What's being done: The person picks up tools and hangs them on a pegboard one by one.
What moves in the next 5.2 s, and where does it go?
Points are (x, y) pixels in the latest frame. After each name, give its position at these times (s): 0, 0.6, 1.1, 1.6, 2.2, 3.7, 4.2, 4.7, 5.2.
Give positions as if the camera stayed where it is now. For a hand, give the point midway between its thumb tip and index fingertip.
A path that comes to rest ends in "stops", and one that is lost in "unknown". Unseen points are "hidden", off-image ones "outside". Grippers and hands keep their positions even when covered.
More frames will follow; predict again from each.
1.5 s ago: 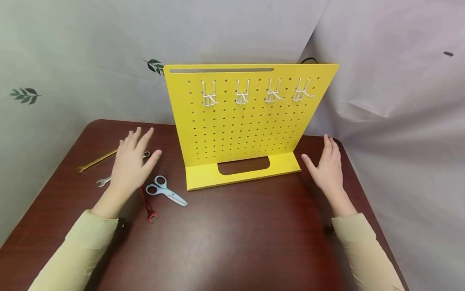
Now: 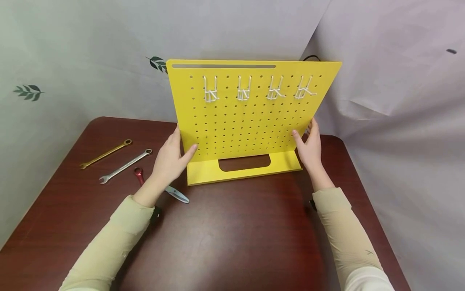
left hand: (181, 134) (181, 131) (181, 131) (182, 131) (181, 136) (179, 146) (174, 153) (154, 163) (128, 166)
right hand: (302, 122) (303, 125) (304, 127) (304, 128) (316, 114) (320, 63) stops

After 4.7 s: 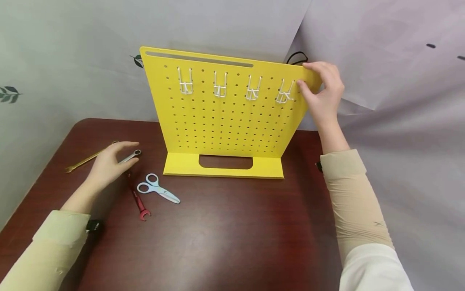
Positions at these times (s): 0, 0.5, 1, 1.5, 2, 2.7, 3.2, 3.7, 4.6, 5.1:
gold wrench: (92, 157) (92, 157) (92, 157) (93, 155) (93, 156) (95, 158) (98, 156) (111, 144) (140, 139) (163, 134)
left hand: (130, 151) (105, 150) (88, 151) (86, 154) (85, 155) (87, 157) (88, 158) (107, 146) (135, 139) (158, 135)

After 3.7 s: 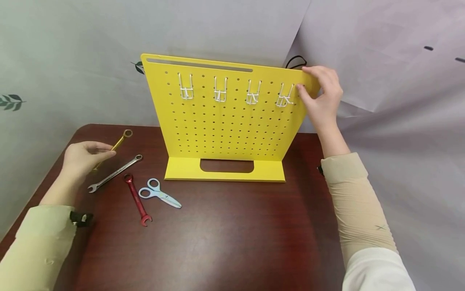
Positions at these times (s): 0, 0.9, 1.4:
gold wrench: (113, 150) (141, 145) (164, 139)
left hand: (108, 152) (136, 145) (159, 140)

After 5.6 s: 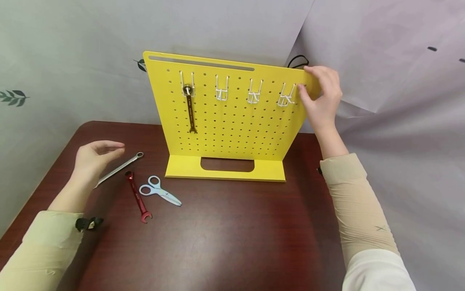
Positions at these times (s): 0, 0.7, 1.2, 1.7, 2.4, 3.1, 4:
silver wrench: (117, 170) (117, 170) (118, 169) (117, 168) (117, 168) (118, 168) (134, 150)
left hand: (119, 148) (112, 160) (113, 166) (112, 168) (110, 168) (112, 169) (129, 151)

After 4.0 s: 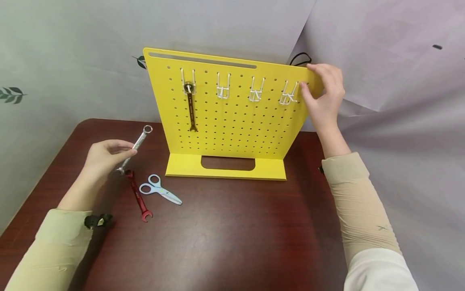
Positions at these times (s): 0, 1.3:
silver wrench: (134, 149) (206, 131)
left hand: (129, 149) (199, 130)

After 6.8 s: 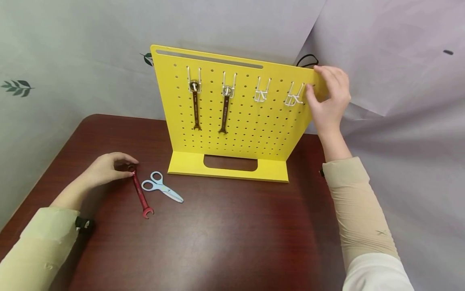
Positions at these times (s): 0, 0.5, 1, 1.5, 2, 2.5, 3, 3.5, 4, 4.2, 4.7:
red wrench: (139, 191) (140, 192) (141, 191) (148, 187) (145, 187) (140, 184) (146, 178) (161, 170) (191, 166) (203, 164) (237, 152)
left hand: (129, 170) (129, 174) (129, 175) (126, 181) (119, 186) (113, 182) (125, 170) (149, 159) (183, 153) (198, 152) (234, 139)

